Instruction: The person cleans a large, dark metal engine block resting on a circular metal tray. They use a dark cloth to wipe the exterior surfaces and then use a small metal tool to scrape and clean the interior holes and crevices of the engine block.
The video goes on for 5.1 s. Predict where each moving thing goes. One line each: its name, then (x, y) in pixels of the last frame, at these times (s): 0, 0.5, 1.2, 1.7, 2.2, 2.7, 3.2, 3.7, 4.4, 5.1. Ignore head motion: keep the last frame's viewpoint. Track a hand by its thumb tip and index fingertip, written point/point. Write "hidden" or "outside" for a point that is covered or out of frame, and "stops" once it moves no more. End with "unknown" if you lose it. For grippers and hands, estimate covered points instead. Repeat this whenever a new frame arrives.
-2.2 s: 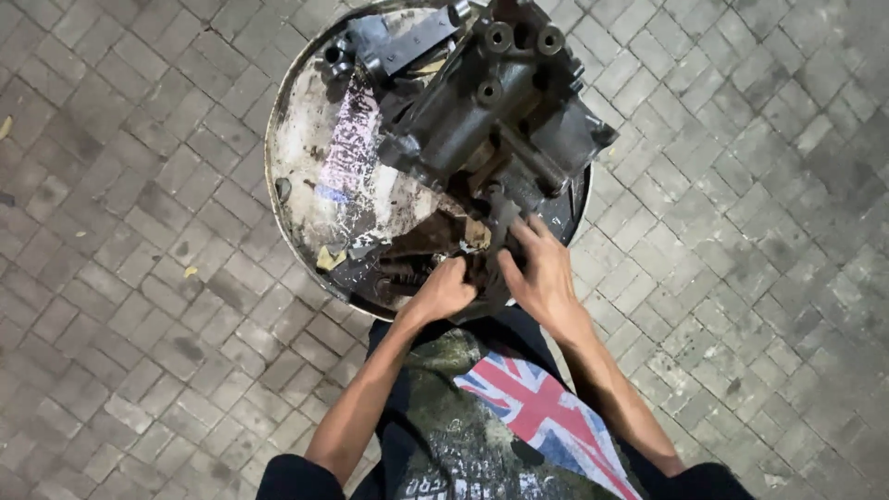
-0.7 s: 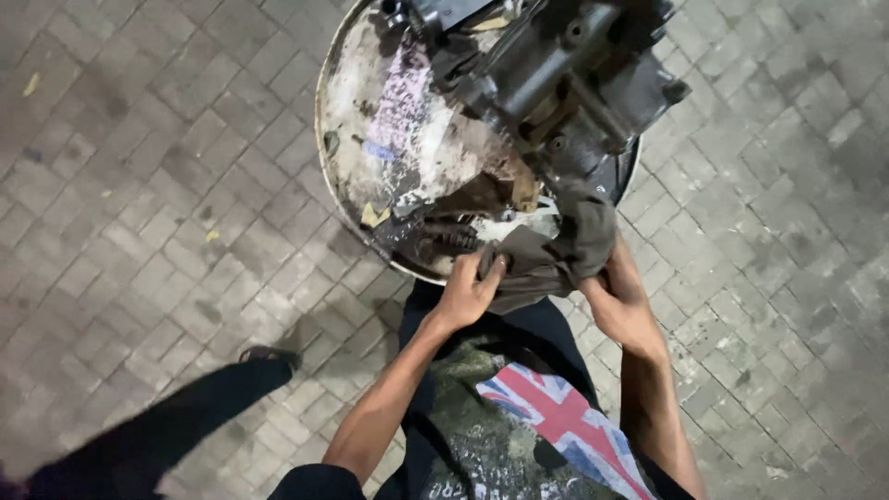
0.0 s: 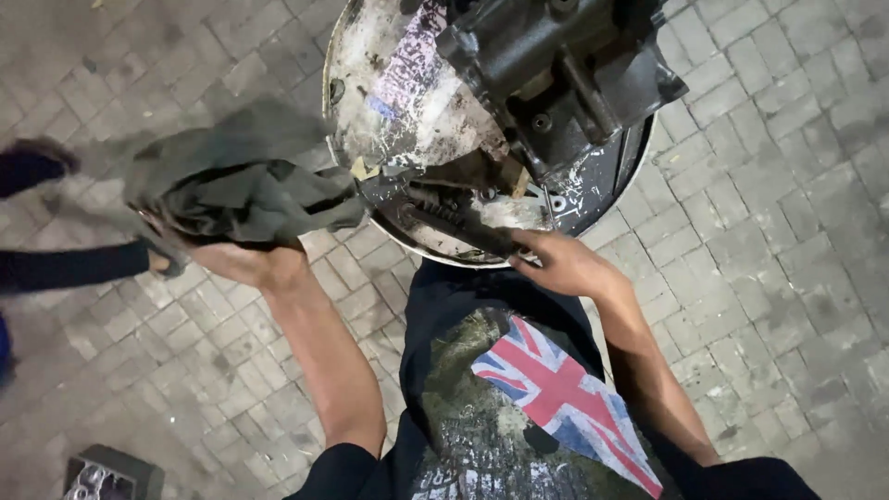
dark grey cloth: (239, 187) (327, 83) (382, 91) stops
thin metal scraping tool: hidden hidden hidden (551, 199) (550, 202) (679, 199) (570, 94) (565, 86) (566, 82) (565, 77)
left hand: (189, 162)/(212, 139) (301, 51)/(268, 70) (436, 163)/(422, 126) (430, 159)/(419, 130) (420, 171)/(423, 158) (369, 162)/(366, 147) (367, 163)/(368, 159) stops
right hand: (510, 261)/(507, 233) (501, 269)/(512, 261) (497, 249)/(497, 227) (537, 240)/(524, 223) (539, 220)/(551, 207) (687, 203)/(666, 193) (554, 86)/(540, 101) (536, 78)/(542, 105) (545, 73)/(546, 98) (544, 71)/(535, 92)

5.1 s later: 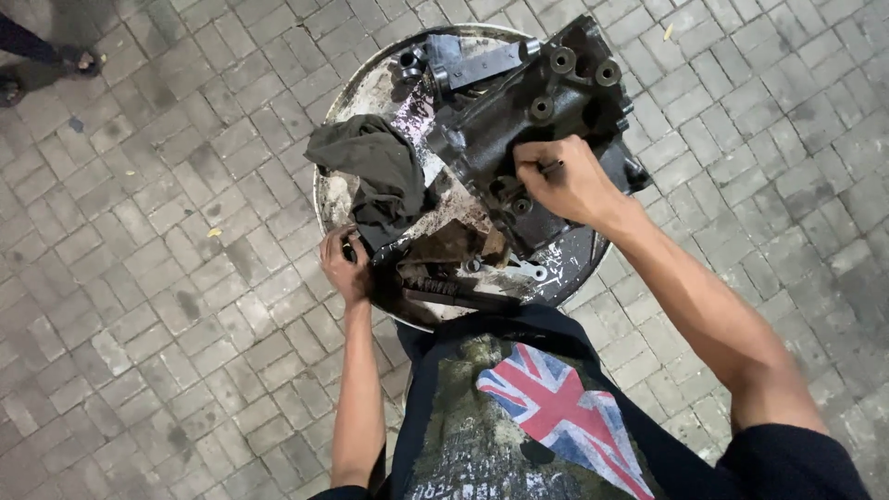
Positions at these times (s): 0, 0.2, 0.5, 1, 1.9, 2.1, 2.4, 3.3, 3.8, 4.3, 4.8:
thin metal scraping tool: (545, 169) (550, 177) (572, 176) (524, 236) (518, 257) (537, 248) (559, 239) (521, 258) (557, 186) (538, 178) (549, 187)
left hand: (351, 236)/(355, 231) (351, 236)/(354, 231) (350, 238)/(354, 233) (457, 255)/(433, 218) (458, 257)/(458, 255) (449, 260)/(448, 263) (398, 232)/(401, 237) (460, 260)/(457, 261) (381, 232)/(360, 216) (389, 239)/(374, 223) (387, 239)/(373, 223)
right hand: (525, 164)/(517, 182) (530, 164)/(516, 176) (570, 168)/(555, 189) (529, 216)/(518, 229) (524, 243)/(513, 250) (543, 235)/(532, 243) (560, 225)/(548, 233) (524, 243)/(513, 251) (536, 182)/(531, 188) (513, 171)/(500, 178) (524, 171)/(522, 195)

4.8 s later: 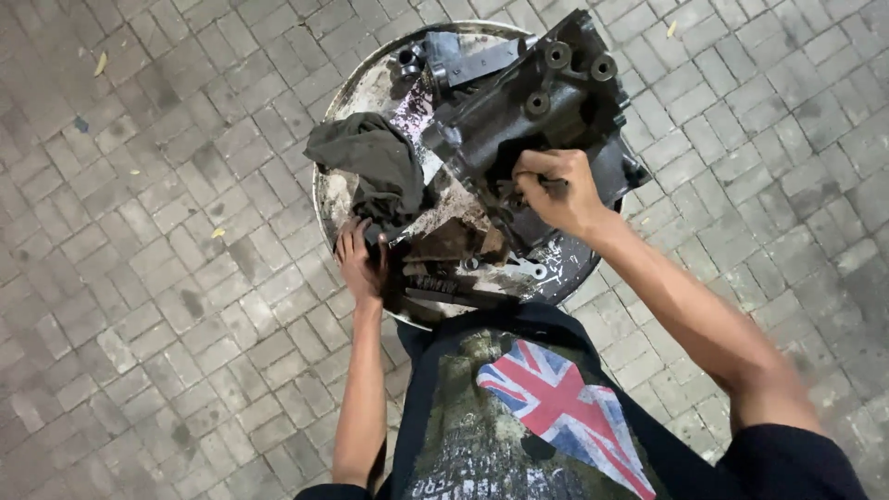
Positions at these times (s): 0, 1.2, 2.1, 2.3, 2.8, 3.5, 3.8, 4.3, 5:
thin metal scraping tool: (545, 183) (543, 179) (568, 149) (549, 177) (575, 167) (580, 177) (577, 162) (556, 187) (529, 181)
right hand: (519, 168)/(517, 191) (515, 167)/(529, 190) (538, 160)/(530, 145) (528, 187)/(520, 179) (551, 167)/(549, 165) (553, 169)/(552, 173) (550, 163)/(550, 160) (524, 182)/(526, 179) (503, 173)/(488, 170)

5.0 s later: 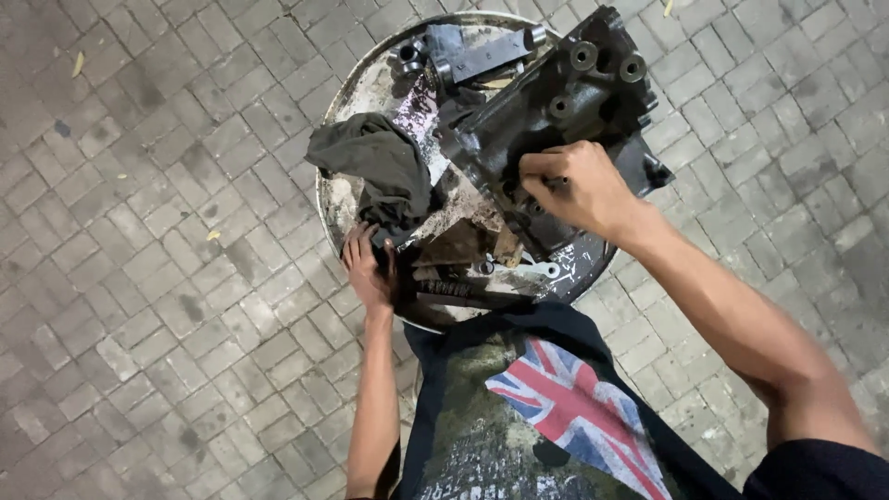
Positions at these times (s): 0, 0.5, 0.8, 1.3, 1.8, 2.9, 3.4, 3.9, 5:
thin metal scraping tool: (547, 182) (555, 182) (551, 185) (530, 244) (527, 240) (558, 217) (547, 226) (545, 222) (565, 217)
right hand: (524, 178)/(509, 175) (527, 181)/(524, 177) (540, 201)/(521, 193) (552, 213)/(532, 202) (570, 334)/(577, 326) (548, 210)/(542, 203) (540, 230)/(540, 229) (535, 225)/(531, 221) (559, 211)/(549, 201)

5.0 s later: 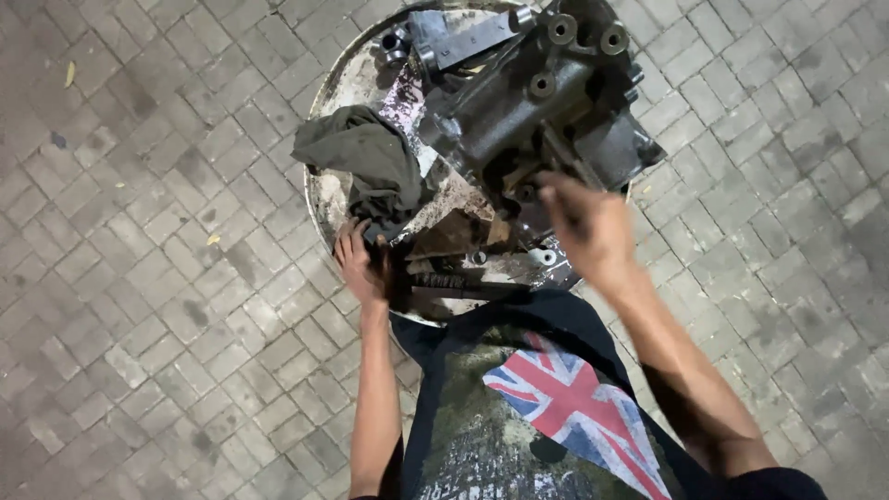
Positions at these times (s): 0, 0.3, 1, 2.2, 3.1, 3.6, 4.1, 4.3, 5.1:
thin metal scraping tool: (553, 201) (576, 180) (531, 210) (581, 159) (539, 155) (537, 160) (534, 161) (533, 162) (539, 154)
right hand: (545, 195)/(535, 185) (567, 178)/(558, 166) (516, 214)/(513, 210) (575, 156)/(568, 148) (524, 178)/(523, 187) (541, 180)/(537, 184) (528, 172)/(519, 181) (530, 182)/(532, 186) (538, 159)/(526, 162)

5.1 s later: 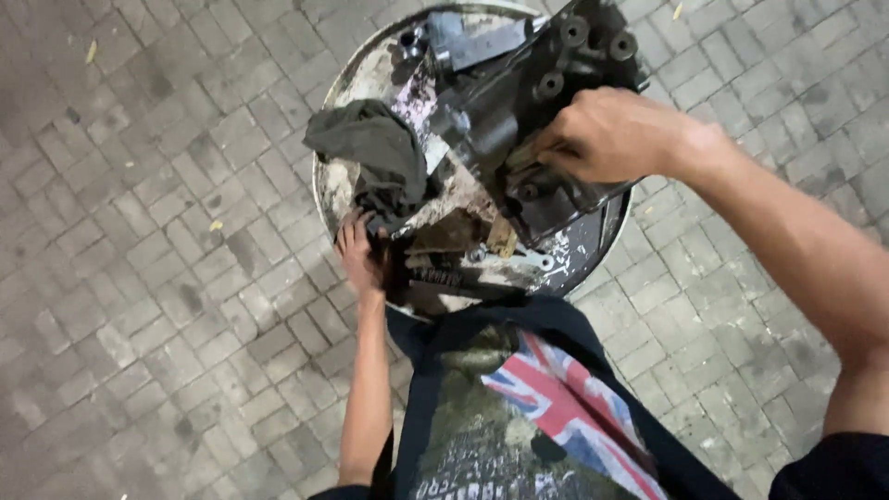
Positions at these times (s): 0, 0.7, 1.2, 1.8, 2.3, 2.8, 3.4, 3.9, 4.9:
thin metal scraping tool: (545, 153) (538, 155) (533, 170) (529, 173) (535, 181) (552, 165) (537, 183) (547, 180) (551, 161)
right hand: (543, 156)/(532, 160) (529, 172)/(513, 165) (535, 186)/(538, 182) (532, 193)/(539, 186) (533, 193)/(538, 195) (535, 180)/(526, 180) (525, 200)/(518, 192) (549, 199)/(536, 194) (535, 168)/(533, 167)

